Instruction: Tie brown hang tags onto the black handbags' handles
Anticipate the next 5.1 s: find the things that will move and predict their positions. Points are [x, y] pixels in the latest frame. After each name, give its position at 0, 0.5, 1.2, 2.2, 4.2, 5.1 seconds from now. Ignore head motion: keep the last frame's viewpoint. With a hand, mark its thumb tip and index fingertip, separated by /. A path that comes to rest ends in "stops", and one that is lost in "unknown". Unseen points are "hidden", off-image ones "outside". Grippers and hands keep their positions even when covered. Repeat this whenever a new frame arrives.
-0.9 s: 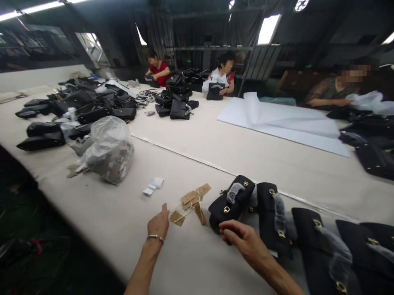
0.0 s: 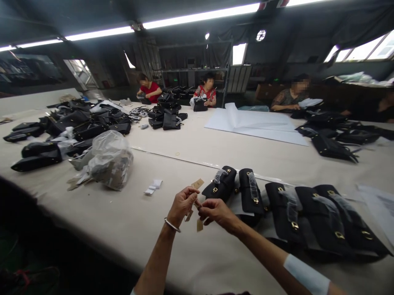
brown hang tag with string: [199, 200] [221, 225] hidden hidden hidden hidden
left hand: [196, 192]/[196, 193] [229, 217]/[226, 219] [273, 243]/[260, 245] [343, 205]/[349, 207] [353, 183]/[346, 185] [366, 188]/[358, 183]
right hand: [198, 208]/[199, 211] [228, 200]/[224, 202] [332, 283]/[325, 286] outside [370, 209]/[363, 204] [355, 185]/[355, 182]

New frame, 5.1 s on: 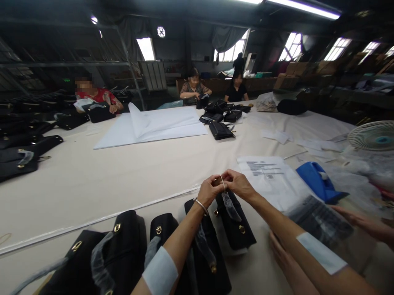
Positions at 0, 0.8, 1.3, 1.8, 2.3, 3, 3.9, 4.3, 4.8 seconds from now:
brown hang tag with string: hidden [211, 173] [213, 212] [213, 212] [213, 212] [213, 212] hidden hidden hidden
brown hang tag with string: hidden hidden hidden outside hidden hidden hidden hidden [226, 288]
left hand: [226, 186]/[224, 178] [210, 175]/[211, 173] [213, 276]/[214, 254] outside unknown
right hand: [222, 183]/[222, 178] [220, 197]/[222, 179] unknown

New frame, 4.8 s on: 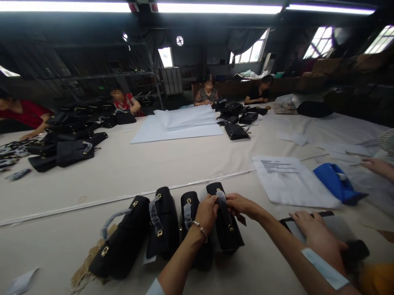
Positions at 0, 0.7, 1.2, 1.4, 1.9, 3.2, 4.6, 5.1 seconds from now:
brown hang tag with string: [241, 218] [231, 215] [235, 209] [232, 197] [214, 186] hidden [228, 185] [228, 185]
brown hang tag with string: hidden hidden hidden hidden hidden hidden [85, 286] outside
black handbag with wrapped handle: [224, 219] [224, 219] [224, 219] [224, 219] [224, 219] [229, 224] [241, 201] [241, 201]
left hand: [216, 204]/[221, 200] [210, 188]/[211, 189] [210, 184]/[209, 190] [209, 182]/[208, 190] [211, 184]/[211, 179] [213, 180]/[212, 171] [91, 286]/[89, 294] outside
right hand: [223, 206]/[222, 207] [230, 199]/[228, 196] [230, 215]/[232, 211] [232, 199]/[234, 203] [214, 185]/[213, 186] [219, 209]/[225, 196] unknown

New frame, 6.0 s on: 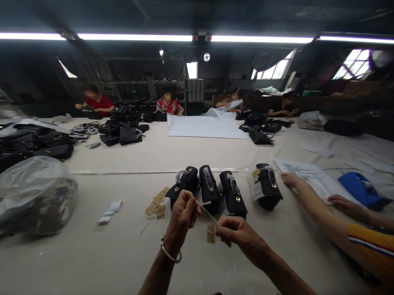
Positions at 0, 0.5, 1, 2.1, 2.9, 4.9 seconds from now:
brown hang tag with string: [211, 234] [230, 246] [247, 233] [245, 200] [229, 172] hidden
left hand: [196, 195]/[192, 203] [238, 264]/[242, 245] [234, 220]/[237, 215] [221, 178]/[224, 178] [225, 164]/[226, 167] [151, 217]/[154, 218]
right hand: [217, 230]/[220, 236] [234, 228]/[237, 237] [257, 192]/[253, 194] [233, 178]/[231, 180] [236, 169]/[233, 167] unknown

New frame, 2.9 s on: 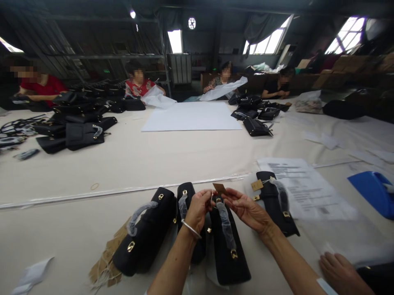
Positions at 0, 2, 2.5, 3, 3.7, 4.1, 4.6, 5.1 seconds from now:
brown hang tag with string: [220, 189] hidden hidden [229, 179] stops
black handbag with wrapped handle: [228, 240] hidden hidden [243, 195] stops
left hand: [214, 192]/[216, 193] outside [102, 289]/[103, 282] [101, 284]/[112, 262] [108, 285]/[111, 277] outside outside outside

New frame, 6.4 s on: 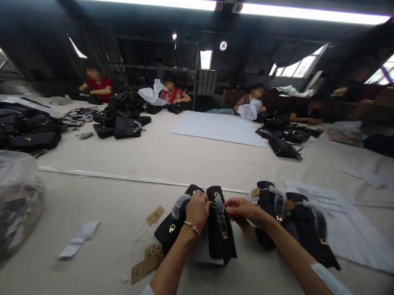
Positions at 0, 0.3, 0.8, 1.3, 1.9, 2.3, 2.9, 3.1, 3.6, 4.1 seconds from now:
brown hang tag with string: [242, 223] [237, 206] [229, 190] [221, 191] [217, 189] [207, 179] hidden hidden hidden hidden
black handbag with wrapped handle: [219, 225] [219, 225] [219, 225] [219, 225] [219, 225] [219, 227] [231, 211] [243, 203] [245, 208] [245, 208]
left hand: [210, 203]/[210, 205] [207, 190]/[209, 195] [213, 187]/[214, 186] [218, 191]/[220, 183] [211, 187]/[215, 182] [204, 176]/[206, 172] [214, 229]/[218, 226] outside outside [216, 294]/[206, 290]
right hand: [226, 212]/[224, 209] [228, 203]/[226, 196] [230, 190]/[227, 190] [216, 192]/[218, 194] [224, 184]/[220, 184] [221, 200]/[222, 194] [241, 194]/[241, 186] [249, 192]/[250, 184] [254, 222]/[252, 208] outside

